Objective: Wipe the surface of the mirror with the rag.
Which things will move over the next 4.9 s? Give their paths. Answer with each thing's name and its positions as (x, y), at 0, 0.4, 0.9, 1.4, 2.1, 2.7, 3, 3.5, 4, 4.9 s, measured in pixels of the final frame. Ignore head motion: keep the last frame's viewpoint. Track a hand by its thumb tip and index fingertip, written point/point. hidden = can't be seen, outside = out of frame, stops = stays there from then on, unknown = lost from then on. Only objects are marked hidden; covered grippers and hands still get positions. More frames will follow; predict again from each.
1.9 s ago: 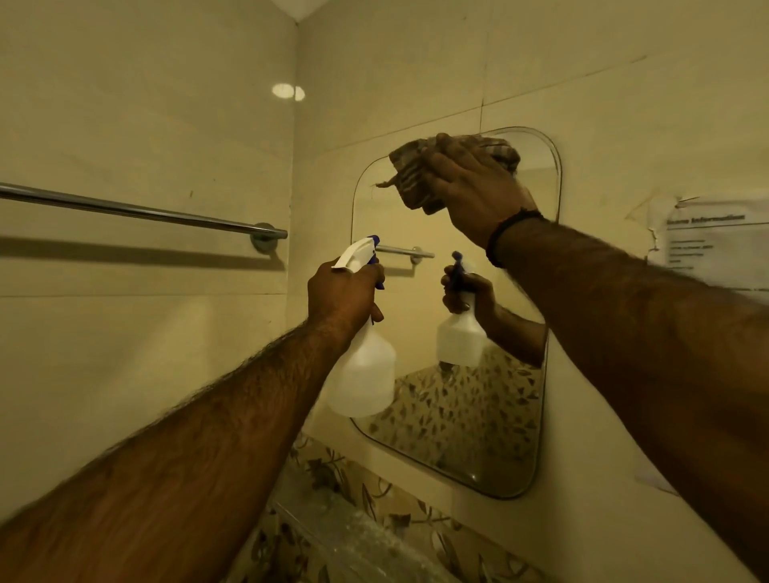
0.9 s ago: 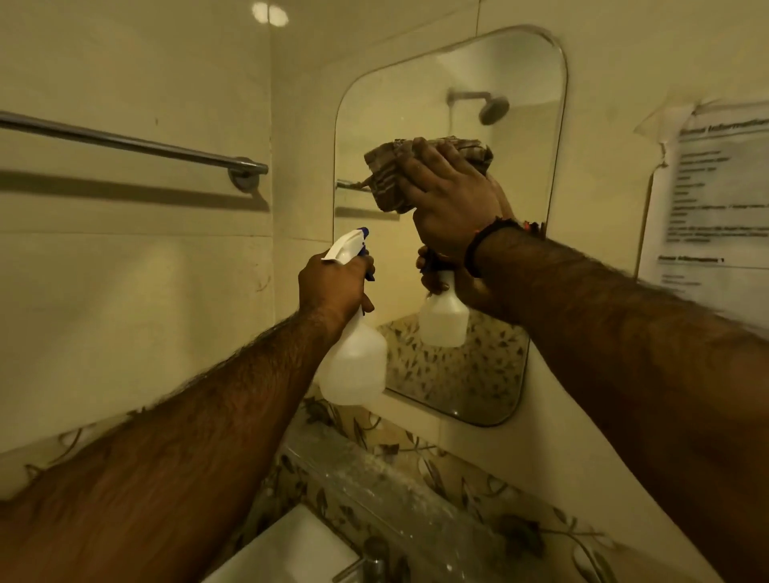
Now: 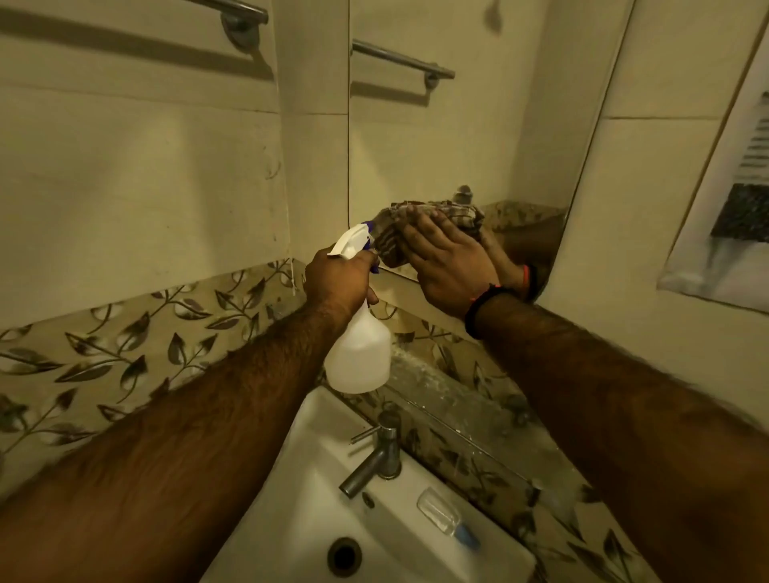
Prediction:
white spray bottle with blue nozzle: (358, 328) (356, 347) (346, 348) (333, 286) (324, 154) (307, 151) (305, 160) (307, 211) (307, 267) (315, 307)
brown checked rag: (405, 231) (402, 271) (406, 317) (380, 235) outside outside outside (344, 116) (343, 214) (370, 281)
left hand: (373, 252)/(354, 252) (369, 273)/(351, 271) (358, 273)/(345, 271) (344, 199)/(332, 206) (338, 46)/(314, 45) (317, 42)/(297, 42) (314, 53)/(289, 52) (311, 112)/(298, 117) (312, 180)/(298, 182) (324, 225)/(314, 226)
right hand: (419, 264)/(397, 230) (417, 305)/(395, 273) (419, 343)/(397, 317) (394, 261)/(365, 231) outside outside outside (348, 146)/(329, 114) (349, 237)/(329, 212) (377, 308)/(362, 284)

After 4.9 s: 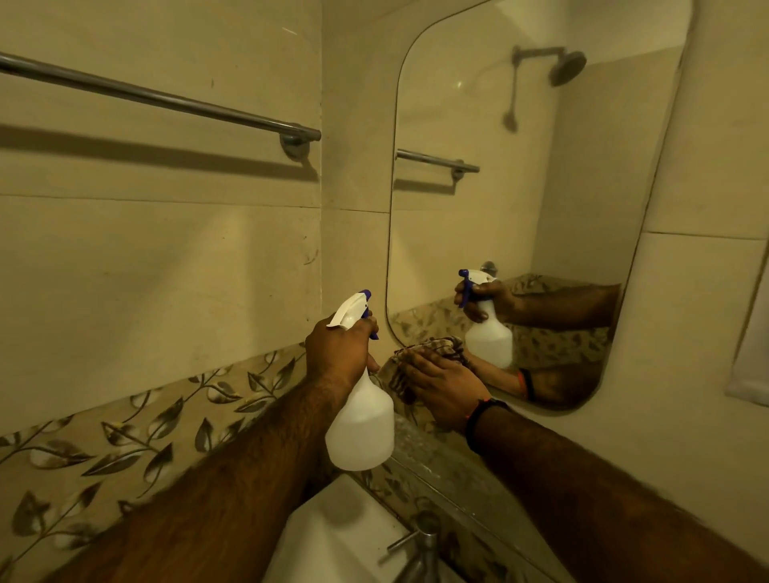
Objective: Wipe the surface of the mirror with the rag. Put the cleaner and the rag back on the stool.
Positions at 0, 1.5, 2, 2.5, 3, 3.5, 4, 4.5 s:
white spray bottle with blue nozzle: (361, 400) (455, 449) (452, 466) (580, 528) outside outside outside outside
brown checked rag: (408, 367) (556, 429) (551, 435) (687, 471) outside outside outside outside
left hand: (371, 318)/(361, 317) (472, 339)/(444, 329) (473, 349)/(436, 338) (616, 400)/(575, 379) outside outside outside outside
right hand: (416, 396)/(400, 370) (591, 478)/(555, 446) (581, 481)/(540, 439) (730, 524)/(668, 468) outside outside outside outside

